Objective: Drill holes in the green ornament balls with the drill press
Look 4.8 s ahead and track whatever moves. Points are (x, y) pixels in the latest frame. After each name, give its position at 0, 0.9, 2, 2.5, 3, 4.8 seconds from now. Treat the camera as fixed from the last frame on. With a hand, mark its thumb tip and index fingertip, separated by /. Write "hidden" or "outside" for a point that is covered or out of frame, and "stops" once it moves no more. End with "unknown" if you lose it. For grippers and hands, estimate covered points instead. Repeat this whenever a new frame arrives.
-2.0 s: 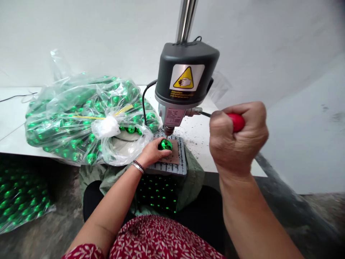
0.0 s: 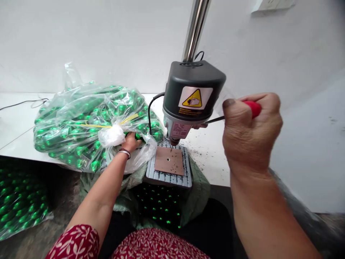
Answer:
drill press lever with red knob: (251, 109) (250, 108) (251, 111) (249, 128) (240, 144) (252, 103)
shiny green ornament ball: (138, 136) (161, 156) (169, 156) (169, 156) (170, 157) hidden
left hand: (140, 141)/(137, 135) (165, 160)/(164, 151) (172, 162)/(170, 150) (173, 163)/(170, 150) (173, 163)/(170, 151) (146, 141)/(143, 138)
right hand: (227, 97)/(234, 107) (224, 100)/(236, 109) (226, 103)/(233, 111) (228, 118)/(233, 124) (223, 134)/(226, 140) (228, 95)/(234, 104)

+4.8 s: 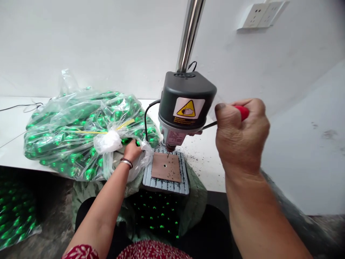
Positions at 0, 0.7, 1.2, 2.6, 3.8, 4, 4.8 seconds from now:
drill press lever with red knob: (241, 112) (241, 110) (239, 108) (232, 153) (239, 108) stops
shiny green ornament ball: (137, 144) (155, 163) (161, 159) (166, 162) (173, 197) hidden hidden
shiny green ornament ball: hidden hidden hidden hidden hidden (135, 142) (152, 164)
left hand: (143, 146)/(140, 144) (158, 163)/(158, 160) (166, 163)/(161, 155) (170, 169)/(165, 156) (142, 159)/(145, 154) (134, 147)/(134, 140) (156, 168)/(155, 159)
right hand: (219, 104)/(225, 112) (219, 102)/(227, 112) (218, 99)/(228, 110) (216, 143)/(219, 148) (218, 104)/(224, 109) (217, 103)/(225, 109) (219, 101)/(226, 109)

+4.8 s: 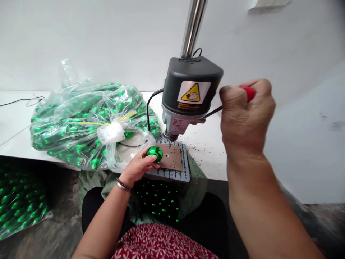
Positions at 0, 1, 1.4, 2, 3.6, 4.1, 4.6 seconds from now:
drill press lever with red knob: (247, 94) (247, 93) (248, 104) (240, 134) (247, 95) (248, 94) (247, 97)
shiny green ornament ball: (155, 154) (167, 151) (168, 152) (168, 153) hidden hidden hidden
left hand: (159, 157)/(158, 149) (171, 158)/(166, 145) (171, 160)/(167, 146) (172, 160)/(167, 147) (141, 143)/(144, 141) unknown
right hand: (225, 87)/(231, 95) (223, 87)/(235, 97) (225, 96)/(232, 105) (223, 123)/(226, 131) (223, 88)/(230, 97) (226, 87)/(229, 98) (221, 90)/(229, 99)

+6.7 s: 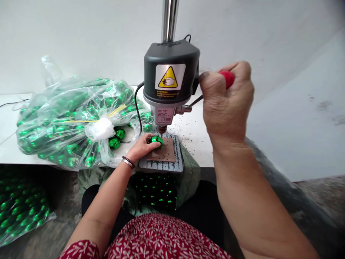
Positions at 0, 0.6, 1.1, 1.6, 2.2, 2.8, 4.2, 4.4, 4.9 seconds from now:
drill press lever with red knob: (226, 78) (226, 78) (225, 102) (220, 119) (206, 141) (226, 79) (226, 84) (226, 85) (222, 60)
shiny green ornament ball: (156, 142) (161, 145) (161, 145) (161, 146) (161, 147) (160, 157) hidden hidden hidden
shiny green ornament ball: (120, 134) (120, 134) (120, 134) (120, 134) (120, 134) (120, 134) (151, 142) (154, 144) (159, 146)
left hand: (160, 144)/(157, 137) (164, 153)/(162, 138) (164, 153)/(162, 139) (164, 153)/(163, 141) (164, 153)/(162, 140) (154, 169)/(164, 150) (155, 147)/(151, 138) (157, 148)/(155, 141) (160, 152)/(158, 139)
right hand: (204, 72)/(214, 84) (204, 73)/(216, 82) (205, 96)/(212, 103) (204, 113)/(207, 118) (195, 130)/(197, 134) (205, 78)/(212, 83) (206, 80)/(212, 86) (206, 79)/(214, 86) (202, 57)/(215, 67)

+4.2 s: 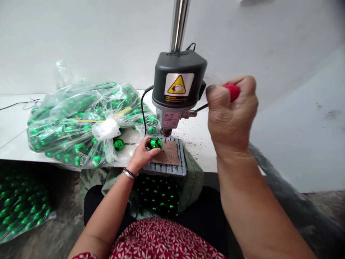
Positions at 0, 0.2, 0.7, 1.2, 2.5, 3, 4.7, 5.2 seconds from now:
drill press lever with red knob: (232, 92) (231, 93) (227, 70) (230, 70) (221, 131) (215, 142) (230, 97) (229, 96)
shiny green ornament ball: (155, 145) (158, 147) (163, 148) (165, 148) (164, 149) (165, 148) hidden hidden
shiny green ornament ball: (119, 145) (119, 145) (119, 145) (119, 145) (119, 145) (119, 145) (136, 148) (153, 145)
left hand: (159, 150)/(155, 140) (161, 151)/(159, 143) (164, 155)/(162, 142) (166, 156)/(164, 142) (167, 156)/(165, 142) (167, 156)/(165, 142) (138, 151)/(135, 150) (157, 147)/(154, 140)
right hand: (212, 87)/(218, 93) (212, 87)/(220, 94) (209, 65)/(221, 76) (208, 68)/(224, 77) (209, 124)/(210, 130) (204, 133)/(204, 136) (211, 90)/(216, 94) (211, 90)/(217, 96)

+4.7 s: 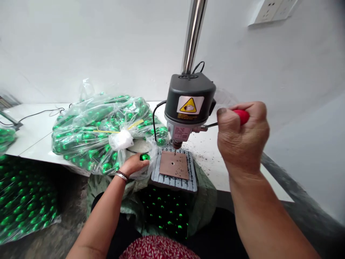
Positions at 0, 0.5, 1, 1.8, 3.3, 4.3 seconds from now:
drill press lever with red knob: (241, 116) (240, 116) (242, 116) (237, 92) (237, 91) (234, 143)
shiny green ornament ball: (145, 158) (162, 155) (169, 158) (169, 157) (173, 160) (173, 160)
left hand: (147, 160)/(144, 159) (167, 158)/(164, 151) (170, 165)/(169, 151) (172, 160)/(169, 152) (174, 166)/(173, 153) (176, 167)/(172, 154)
right hand: (221, 109)/(226, 112) (221, 109)/(227, 114) (222, 106)/(229, 115) (219, 86)/(234, 98) (217, 87)/(230, 97) (221, 135)/(222, 141)

